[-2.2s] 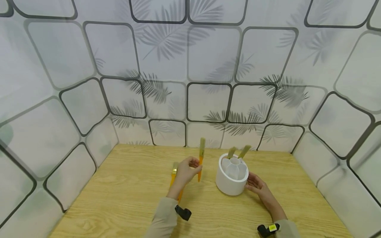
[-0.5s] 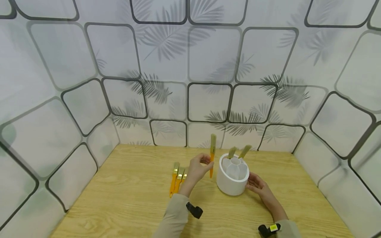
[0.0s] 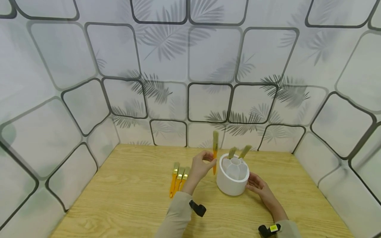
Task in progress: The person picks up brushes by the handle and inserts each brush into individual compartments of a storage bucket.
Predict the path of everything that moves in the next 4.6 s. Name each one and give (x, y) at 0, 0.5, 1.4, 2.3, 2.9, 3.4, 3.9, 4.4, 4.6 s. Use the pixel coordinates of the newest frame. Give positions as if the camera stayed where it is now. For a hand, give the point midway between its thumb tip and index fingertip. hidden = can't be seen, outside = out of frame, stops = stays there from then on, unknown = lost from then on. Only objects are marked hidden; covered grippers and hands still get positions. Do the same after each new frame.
orange-handled paintbrush: (215, 153) (217, 149) (222, 146) (225, 150) (226, 153) (226, 154) (224, 163) stops
left hand: (215, 158) (217, 155) (222, 152) (224, 155) (224, 157) (224, 158) (220, 158) (216, 159) (215, 160)

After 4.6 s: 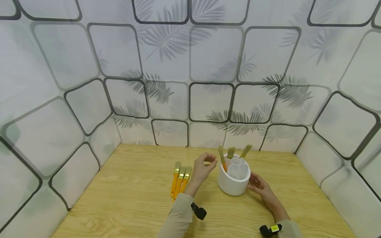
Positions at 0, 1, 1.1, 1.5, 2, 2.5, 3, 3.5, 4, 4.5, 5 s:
left hand: (216, 159) (211, 163) (210, 164) (208, 164) (204, 165) (199, 165) (196, 166) (194, 166) (189, 167) (187, 168) (185, 168)

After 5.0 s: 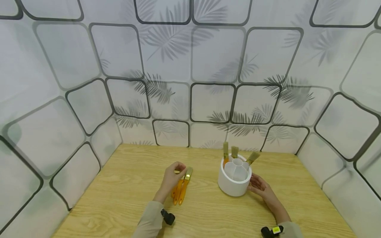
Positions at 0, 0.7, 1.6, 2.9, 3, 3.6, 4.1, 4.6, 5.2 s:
left hand: (186, 169) (183, 168) (180, 171) (178, 175) (178, 175) (177, 177) (177, 178) stops

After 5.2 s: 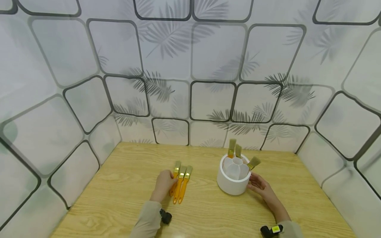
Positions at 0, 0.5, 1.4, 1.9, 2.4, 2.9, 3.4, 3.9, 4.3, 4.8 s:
orange-handled paintbrush: (175, 177) (174, 177) (173, 176) (174, 173) (176, 169) (177, 168) (179, 167) (182, 165) (183, 164) (187, 162)
left hand: (175, 179) (174, 181) (173, 179) (175, 174) (176, 171) (177, 170) (179, 169) (181, 169) (184, 166) (187, 166)

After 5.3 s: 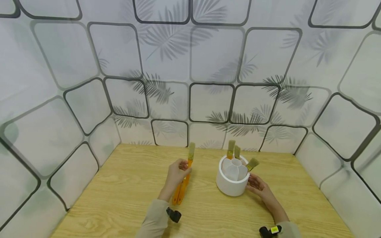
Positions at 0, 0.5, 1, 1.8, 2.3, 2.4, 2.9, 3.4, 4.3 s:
orange-handled paintbrush: (189, 163) (193, 163) (196, 162) (200, 161) (202, 160) (202, 160) (204, 160) (206, 159) (208, 157)
left hand: (190, 166) (193, 165) (196, 165) (200, 165) (202, 164) (203, 164) (205, 163) (206, 162) (209, 161)

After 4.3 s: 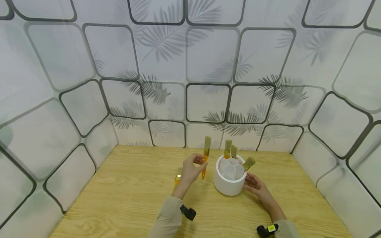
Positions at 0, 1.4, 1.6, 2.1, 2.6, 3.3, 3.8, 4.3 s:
orange-handled paintbrush: (205, 157) (208, 155) (208, 154) (210, 152) (212, 151) (215, 149) (218, 149) (220, 150)
left hand: (206, 161) (208, 158) (209, 157) (211, 155) (212, 154) (215, 152) (219, 152) (220, 153)

